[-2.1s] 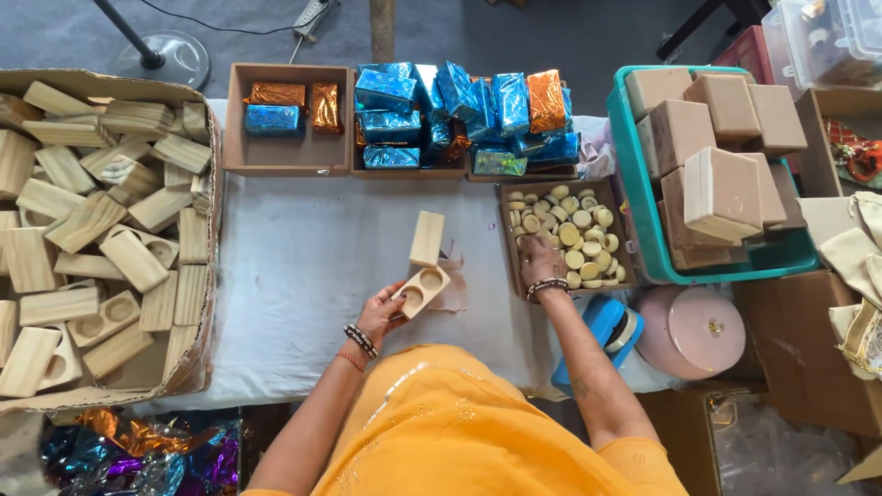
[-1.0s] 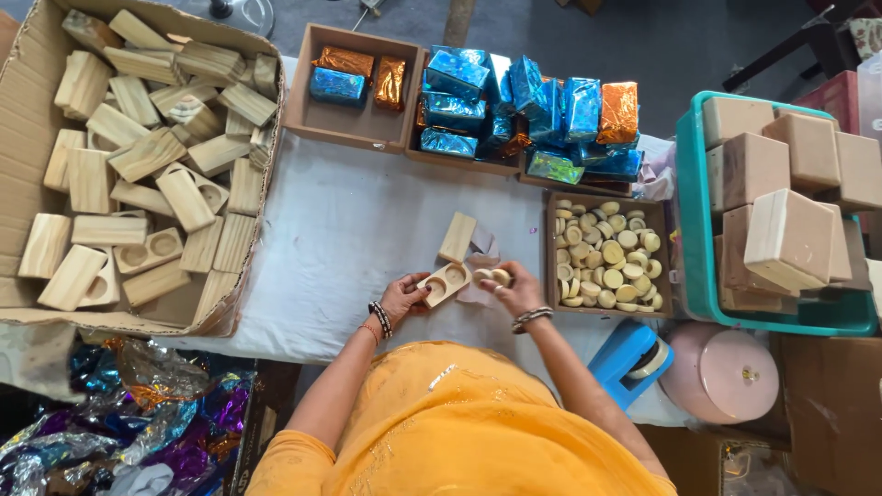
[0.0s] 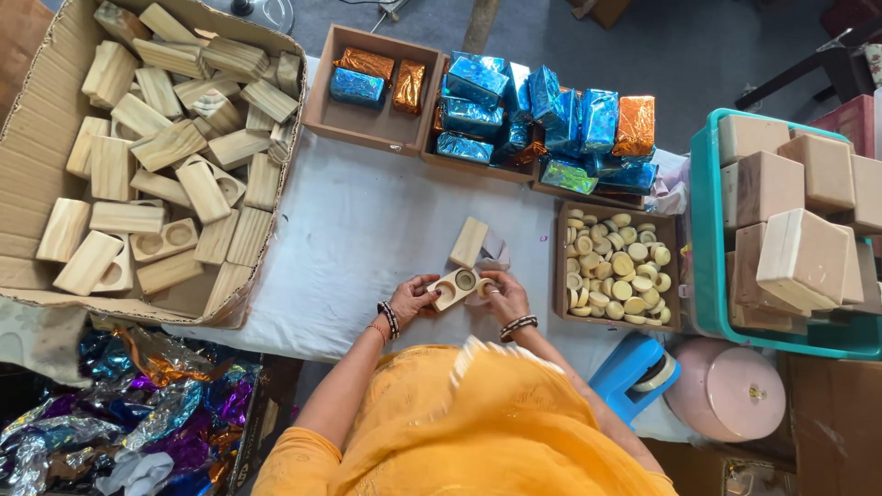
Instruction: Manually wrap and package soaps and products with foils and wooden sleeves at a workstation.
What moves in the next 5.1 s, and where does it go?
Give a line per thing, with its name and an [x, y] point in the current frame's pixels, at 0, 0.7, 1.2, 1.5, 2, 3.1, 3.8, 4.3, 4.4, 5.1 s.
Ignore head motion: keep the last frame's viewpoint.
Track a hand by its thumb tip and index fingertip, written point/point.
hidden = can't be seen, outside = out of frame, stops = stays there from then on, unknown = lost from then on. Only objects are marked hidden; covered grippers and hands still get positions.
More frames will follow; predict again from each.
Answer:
wooden block with two round holes: [453, 287] [441, 287] [445, 285] [451, 289] [450, 286] [430, 270] [426, 277] [426, 279] [426, 279] [429, 285]
plain wooden lid block: [469, 241] [469, 241] [469, 241] [470, 237] [485, 281] [430, 260] [425, 266] [424, 268] [423, 269] [428, 275]
small round wooden cup: [487, 288] [444, 288] [443, 291] [444, 295] [443, 293] hidden hidden hidden hidden hidden
left hand: [438, 291]/[440, 277] [434, 284]/[439, 276] [437, 292]/[439, 278] [440, 294]/[442, 279] [438, 293]/[441, 276] [404, 276]/[421, 253] [410, 268]/[410, 260] [421, 288]/[407, 248] [412, 289]/[396, 249] [400, 284]/[399, 271]
right hand: [486, 286]/[480, 275] [451, 291]/[451, 282] [447, 292]/[453, 287] [467, 271]/[453, 250] [487, 277]/[488, 250] [485, 300]/[486, 275] [485, 302]/[486, 277] [486, 303]/[486, 279] [487, 303]/[486, 279] [493, 307]/[494, 282]

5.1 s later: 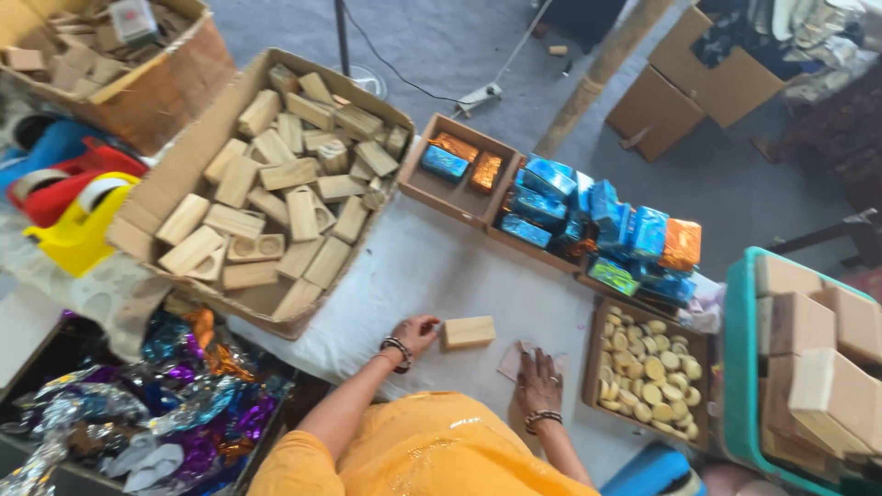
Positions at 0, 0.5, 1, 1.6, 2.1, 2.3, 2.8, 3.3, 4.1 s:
orange and silver foil sheet: [209, 344] [209, 344] [209, 344] [209, 344] [209, 344] [209, 344] [209, 344] [232, 348] [277, 367]
left hand: [438, 335]/[439, 323] [401, 269]/[405, 255] [354, 230]/[350, 218] [404, 363]/[418, 329] [410, 354]/[423, 326] [415, 350]/[425, 326] [301, 362]/[287, 350] [242, 364]/[240, 360] [253, 398]/[234, 365]
right hand: [522, 377]/[526, 353] [525, 373]/[532, 356] [524, 382]/[530, 355] [520, 375]/[528, 355] [524, 372]/[529, 352] [526, 369]/[531, 349] [527, 368]/[538, 344] [392, 375]/[388, 365] [293, 385]/[294, 377]

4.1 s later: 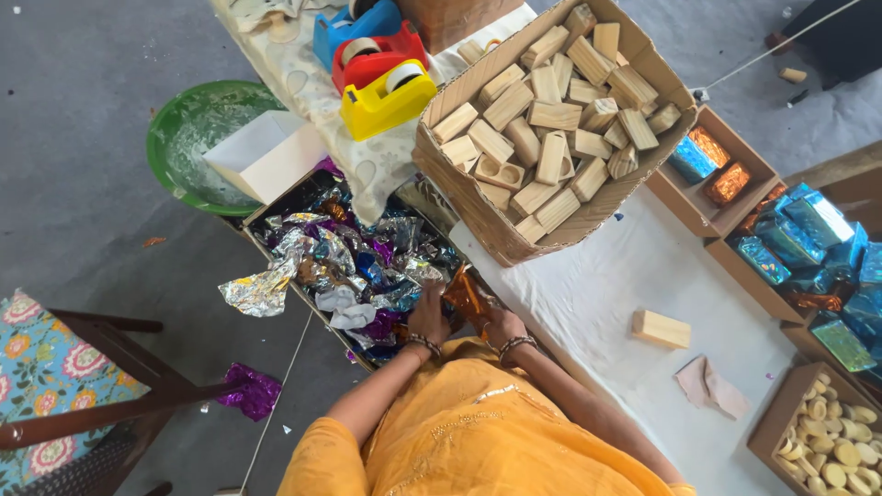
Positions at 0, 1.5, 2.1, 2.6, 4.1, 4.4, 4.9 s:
orange and silver foil sheet: [466, 296] [497, 317] [591, 340] [603, 320] [681, 361] [677, 373] [675, 379]
left hand: [444, 314]/[441, 280] [428, 290]/[426, 290] [578, 325]/[577, 285] [592, 334]/[583, 325] [650, 366]/[670, 356] [647, 368]/[660, 352] [658, 340]/[654, 338]
right hand: [478, 318]/[477, 311] [531, 325]/[523, 311] [614, 343]/[609, 336] [638, 334]/[630, 330] [683, 372]/[689, 358] [654, 382]/[663, 360] [642, 388]/[663, 355]

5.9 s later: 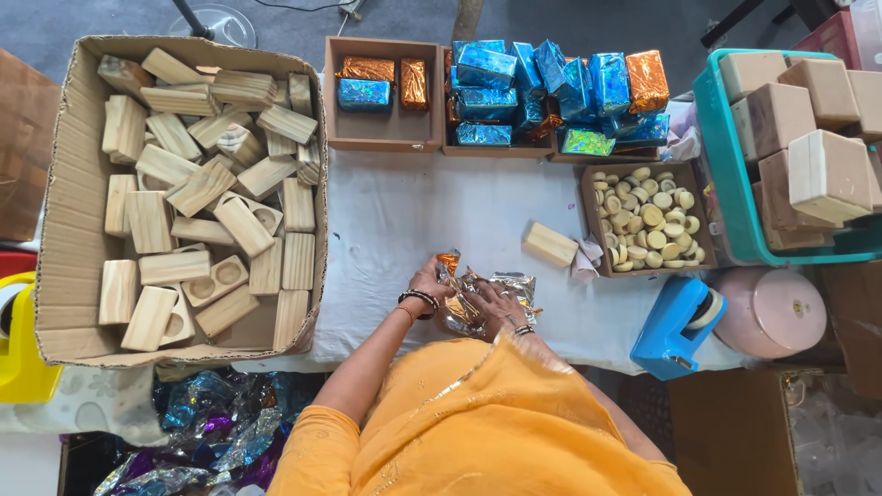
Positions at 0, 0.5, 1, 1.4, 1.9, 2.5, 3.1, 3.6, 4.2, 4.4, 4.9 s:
orange and silver foil sheet: [485, 296] [455, 268] [466, 311] [374, 370] outside outside outside stops
brown and silver foil sheet: hidden hidden hidden hidden [341, 402] [341, 402] [337, 384] [268, 406] [169, 440] [160, 444] [234, 419]
blue foil sheet: hidden hidden hidden hidden hidden hidden hidden [197, 407] [180, 441] [175, 453] [160, 484]
left hand: [453, 288]/[442, 255] [410, 262]/[409, 245] [474, 316]/[471, 293] [358, 379]/[365, 365] outside outside [357, 406]/[344, 395] [219, 427]/[207, 422] [172, 463]/outside [175, 467]/outside [230, 438]/[188, 436]
right hand: [478, 331]/[467, 292] [498, 301]/[499, 275] [481, 325]/[472, 306] [481, 317]/[466, 302] [473, 313]/[458, 301] [465, 302]/[450, 290] [467, 313]/[452, 296] [467, 318]/[452, 299] [471, 316]/[455, 296] stops

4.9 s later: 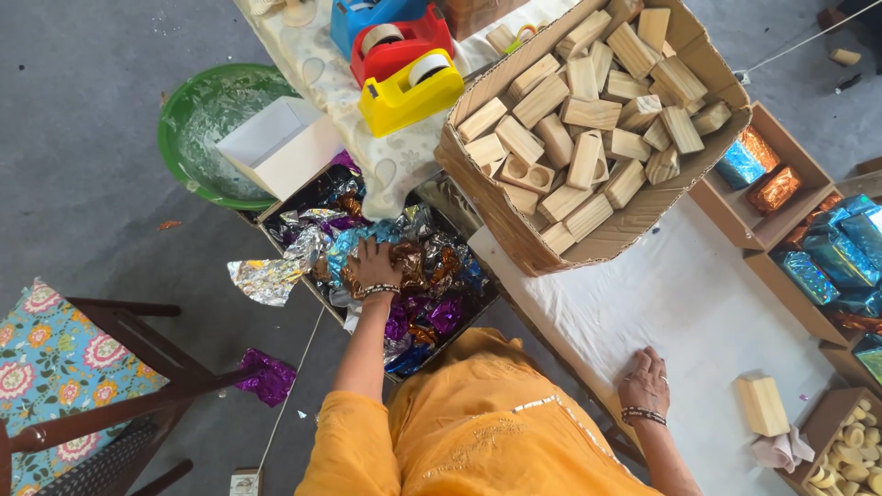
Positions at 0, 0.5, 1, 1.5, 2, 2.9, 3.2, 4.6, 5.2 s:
brown and silver foil sheet: [411, 259] [440, 262] [467, 310] [482, 328] [531, 298] [614, 348] [657, 342] [714, 382] [729, 371]
blue foil sheet: [353, 248] [379, 247] [410, 261] [404, 251] [373, 249] [418, 260] stops
left hand: [406, 267]/[390, 239] [437, 285]/[430, 283] [453, 319]/[455, 288] [416, 294]/[417, 287] [424, 275]/[414, 251] [558, 297]/[568, 288] [614, 294]/[619, 293] [721, 362]/[728, 349] [769, 359]/[771, 347]
right hand: [634, 374]/[639, 351] [564, 330]/[566, 313] [483, 322]/[481, 311] [500, 338]/[495, 330] [562, 326]/[554, 312] [676, 354]/[677, 349] [731, 369]/[731, 367] [791, 367]/[777, 365] [759, 379]/[773, 371]

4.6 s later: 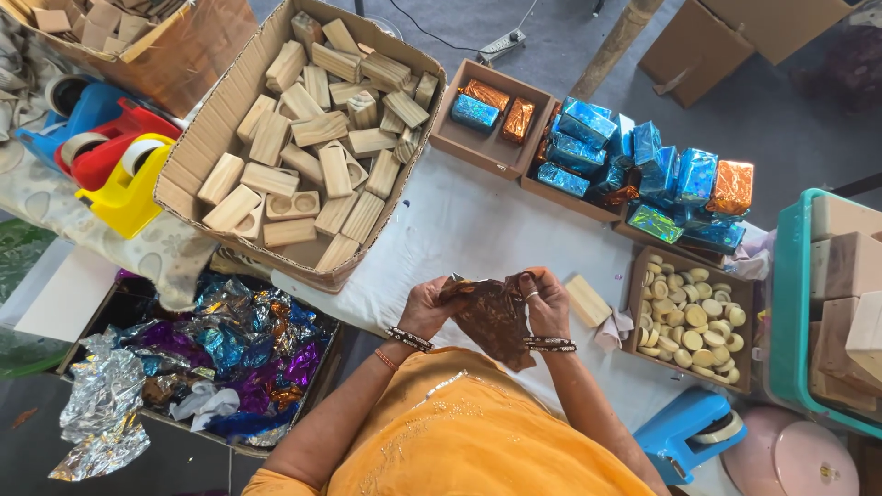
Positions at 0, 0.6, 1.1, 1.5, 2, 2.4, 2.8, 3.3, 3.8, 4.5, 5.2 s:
brown and silver foil sheet: [492, 317] [482, 305] [503, 299] [486, 311] [483, 311] [490, 320] [487, 291] [461, 287] [495, 288] [478, 292] [456, 264]
left hand: [469, 302]/[472, 289] [469, 288]/[467, 278] [482, 308]/[488, 298] [477, 302]/[475, 298] [449, 271]/[451, 275] [454, 304]/[451, 271] [437, 275]/[432, 256] [436, 276]/[437, 268] [416, 278]/[414, 263] [454, 271]/[451, 285] [420, 257]/[423, 264]
right hand: [524, 277]/[518, 280] [502, 301]/[507, 289] [518, 306]/[506, 296] [517, 307]/[505, 295] [510, 290]/[506, 285] [526, 275]/[524, 277] [526, 261]/[524, 267] [513, 294]/[508, 290] [542, 268]/[540, 267] [550, 267]/[537, 261] [510, 290]/[499, 282]

